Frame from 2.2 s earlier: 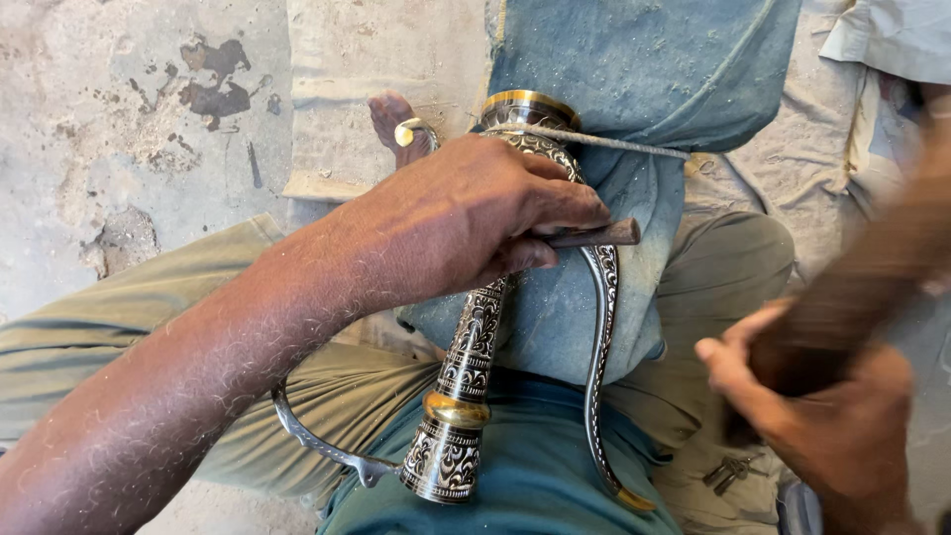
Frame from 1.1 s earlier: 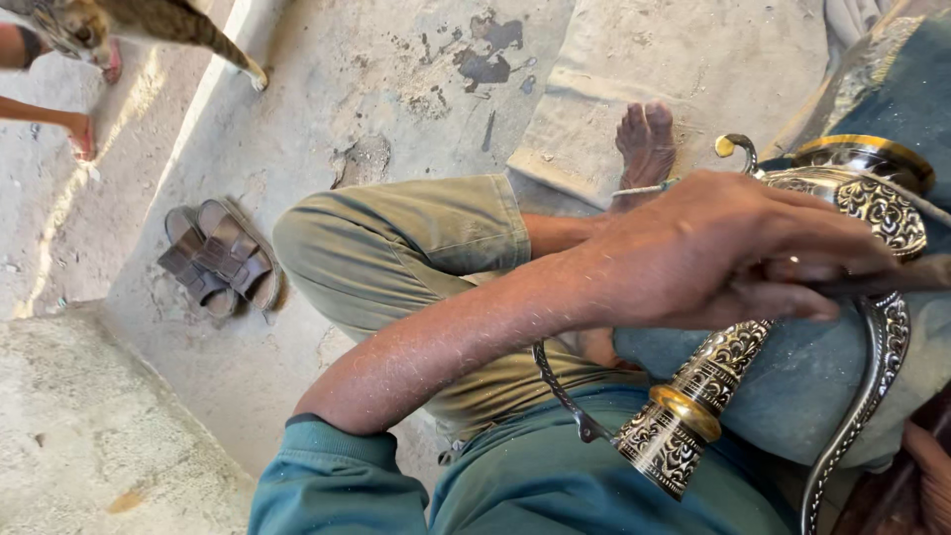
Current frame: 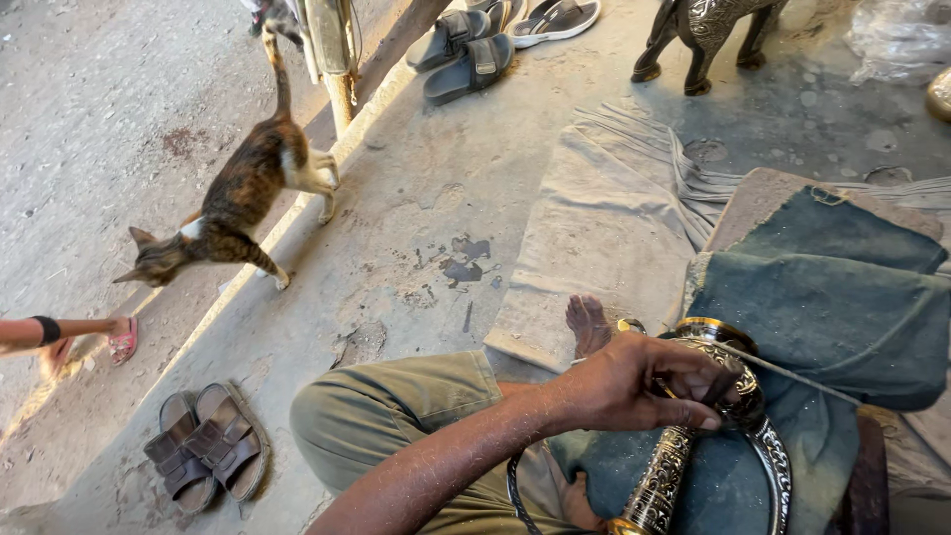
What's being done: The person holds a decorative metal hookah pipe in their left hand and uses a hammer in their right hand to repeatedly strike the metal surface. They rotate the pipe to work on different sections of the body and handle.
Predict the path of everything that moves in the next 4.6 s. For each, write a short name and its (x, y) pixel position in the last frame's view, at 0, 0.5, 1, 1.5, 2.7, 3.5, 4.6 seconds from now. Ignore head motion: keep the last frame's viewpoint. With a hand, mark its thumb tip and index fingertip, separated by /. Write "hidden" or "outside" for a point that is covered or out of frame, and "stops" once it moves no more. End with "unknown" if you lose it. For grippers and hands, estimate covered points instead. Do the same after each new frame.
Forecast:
small metal chisel: (698, 392) (750, 428) (726, 408) (714, 409) (711, 402) (680, 384) (684, 380)
wooden hammer stick: (866, 483) (906, 527) outside (917, 509) outside outside (880, 357)
left hand: (707, 428)/(716, 392) (766, 453)/(786, 418) (720, 428)/(746, 400) (697, 430)/(723, 395) (686, 423)/(709, 388) (680, 411)/(685, 376) (678, 411)/(684, 366)
right hand: (761, 451)/(772, 448) (759, 457)/(767, 450) outside outside outside outside (903, 451)/(885, 400)

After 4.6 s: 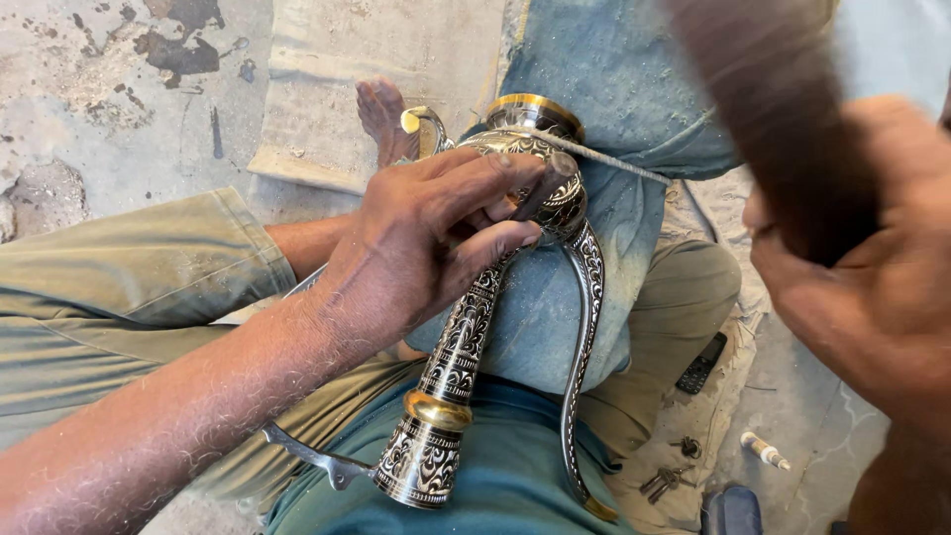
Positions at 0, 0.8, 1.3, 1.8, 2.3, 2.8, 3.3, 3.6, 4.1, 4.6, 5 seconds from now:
small metal chisel: (538, 193) (541, 194) (531, 208) (520, 207) (509, 213) (485, 218) (486, 214) (490, 213) (487, 221) (485, 220) (488, 229)
wooden hammer stick: (773, 119) (822, 93) (729, 108) (649, 129) (803, 319) (864, 249) (795, 229) (749, 267) (725, 276) (904, 263) (891, 293)
left hand: (530, 239)/(538, 172) (524, 240)/(538, 175) (516, 245)/(530, 182) (514, 240)/(545, 177) (491, 254)/(498, 199) (466, 257)/(476, 204) (466, 252)/(502, 180) (469, 255)/(506, 187) (469, 259)/(505, 191) (464, 258)/(503, 203) (465, 262)/(501, 212)
right hand: (765, 235)/(764, 178) (718, 199)/(746, 158) (685, 203)/(708, 143) (673, 241)/(677, 169) (666, 319)/(728, 285) (706, 378)/(747, 354) (730, 358)/(783, 322) (730, 373)/(779, 349) (702, 367)/(756, 352) (710, 394)/(766, 372) (721, 385)/(769, 373)

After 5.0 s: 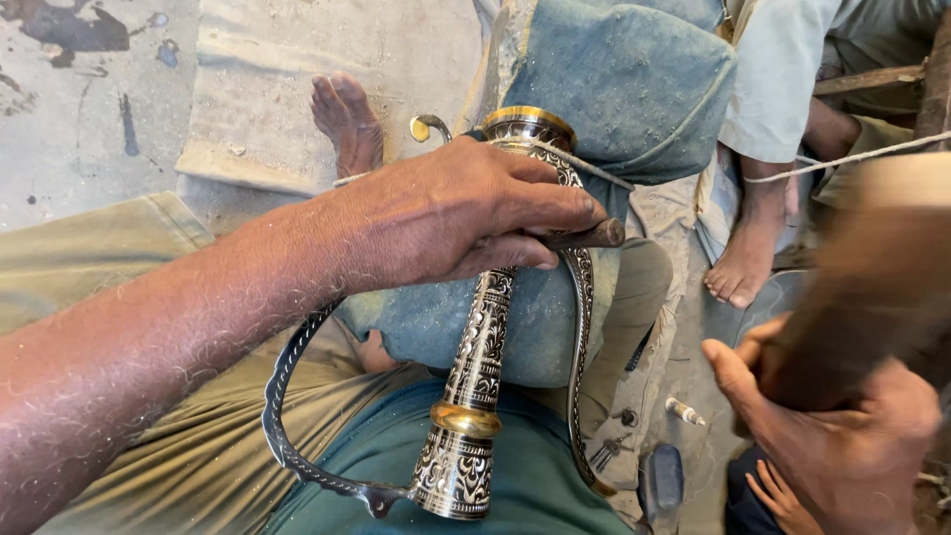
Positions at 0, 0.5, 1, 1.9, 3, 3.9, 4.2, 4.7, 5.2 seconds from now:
engraved metal hookah-like vessel: (495, 288) (495, 288) (495, 288) (495, 288) (495, 288) (521, 262) (725, 223) (503, 233) (481, 231)
small metal chisel: (574, 236) (578, 243) (584, 248) (588, 259) (493, 131) (376, 520) hidden hidden hidden
wooden hammer stick: (854, 290) (863, 376) (876, 385) (702, 328) (698, 302) hidden hidden hidden hidden
left hand: (546, 268)/(587, 221) (553, 276)/(610, 221) (548, 276)/(614, 230) (548, 270)/(619, 242) (520, 193)/(500, 166) (470, 457)/(404, 410) (857, 490)/outside (555, 476)/(556, 462) (551, 505)/(554, 490)
right hand: (725, 364)/(763, 352) (729, 359)/(761, 355) (726, 361)/(754, 375) (686, 384)/(726, 372) (639, 352)/(662, 333) (607, 440)/(604, 418) (587, 466)/(564, 440) (638, 380)/(635, 363) (643, 389)/(644, 369)

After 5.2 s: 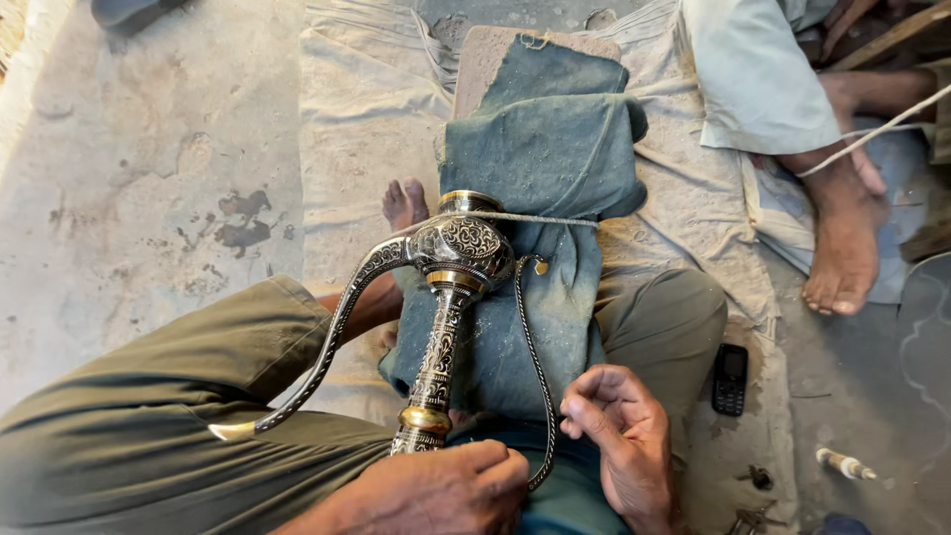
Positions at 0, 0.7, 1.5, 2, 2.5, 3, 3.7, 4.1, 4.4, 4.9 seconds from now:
engraved metal hookah-like vessel: (449, 305) (419, 320) stops
small metal chisel: hidden (406, 237) (374, 257) (370, 256) (371, 257) (368, 253) (369, 253) (374, 248) stops
wooden hammer stick: hidden hidden (649, 233) (461, 144) (394, 192) (385, 169) (389, 191) (409, 134) (403, 137) (412, 127)
left hand: (490, 513)/(491, 499) (414, 260)/(413, 250) (393, 278)/(369, 243) (393, 276)/(356, 240) (390, 274)/(355, 244) (388, 272)/(354, 238) (389, 271)/(358, 239) stops
right hand: (584, 400)/(586, 383) (566, 312)/(566, 293) (615, 291)/(636, 241) (507, 185)/(477, 140) (442, 176)/(394, 143) (466, 176)/(409, 140) (452, 183)/(398, 144) (436, 181)/(397, 160) (435, 170)/(397, 136) (440, 178)/(398, 133)

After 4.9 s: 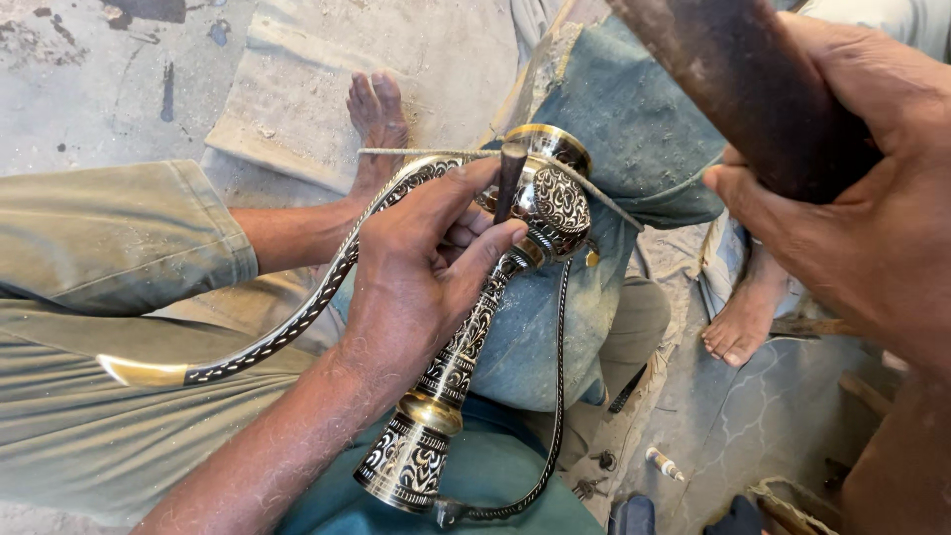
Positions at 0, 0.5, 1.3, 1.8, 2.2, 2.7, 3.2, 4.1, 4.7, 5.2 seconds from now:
small metal chisel: (507, 187) (505, 184) (527, 207) (616, 253) (611, 257) (628, 262) (633, 261) (628, 256) (628, 297) (611, 297)
wooden hammer stick: (743, 82) (711, 88) (851, 352) (851, 337) (710, 252) (794, 241) (664, 199) (845, 283) (766, 284) (763, 301)
left hand: (512, 240)/(499, 163) (510, 237)/(494, 163) (533, 258)/(522, 193) (599, 287)/(619, 229) (602, 288)/(622, 230) (605, 291)/(634, 239) (614, 290)/(641, 233) (600, 287)/(629, 230) (650, 318)/(613, 254) (626, 316)/(601, 260)
right hand: (713, 178)/(709, 73) (689, 184)/(670, 90) (676, 311)/(746, 289) (734, 372)/(773, 346) (740, 357)/(767, 316) (753, 314)/(781, 260) (736, 298)/(760, 256) (753, 344)/(791, 296) (625, 475)/(642, 413) (618, 457)/(639, 390)

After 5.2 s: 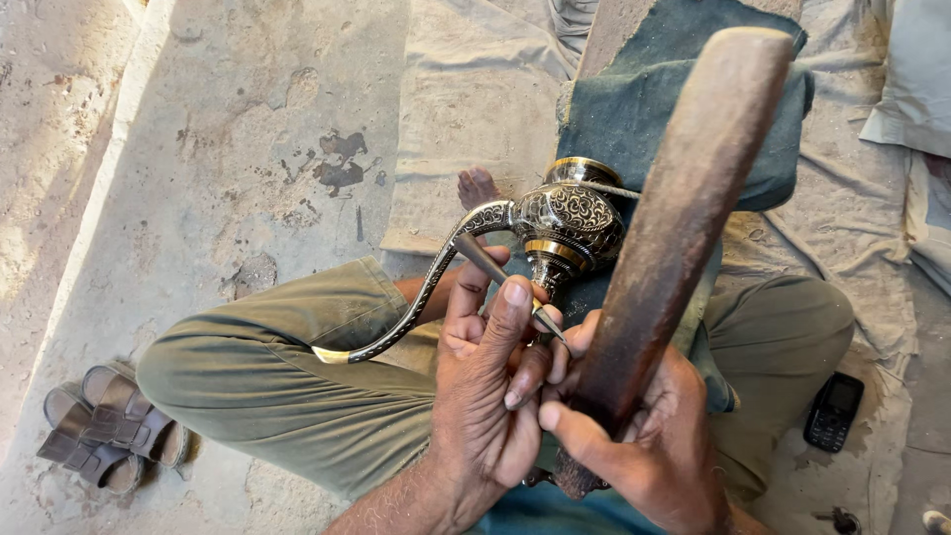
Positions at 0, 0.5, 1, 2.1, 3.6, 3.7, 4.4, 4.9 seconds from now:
small metal chisel: (507, 281) (490, 257) (569, 269) (582, 270) (578, 279) (576, 284) (589, 289) (589, 289)
wooden hammer stick: (672, 253) (737, 285) (754, 361) (715, 354) (725, 371) (768, 376) (864, 475) (846, 465)
left hand: (506, 290)/(504, 258) (527, 293)/(506, 242) (568, 294)/(580, 265) (561, 292)/(602, 248) (551, 305)/(605, 267) (553, 302)/(608, 261) (553, 305)/(614, 273) (557, 307)/(622, 275)
right hand: (555, 413)/(572, 356) (636, 424)/(663, 325) (680, 456)/(706, 391) (713, 442)/(761, 411) (690, 436)/(721, 425) (683, 439)/(720, 424) (691, 460)/(732, 442) (692, 432)/(709, 428)

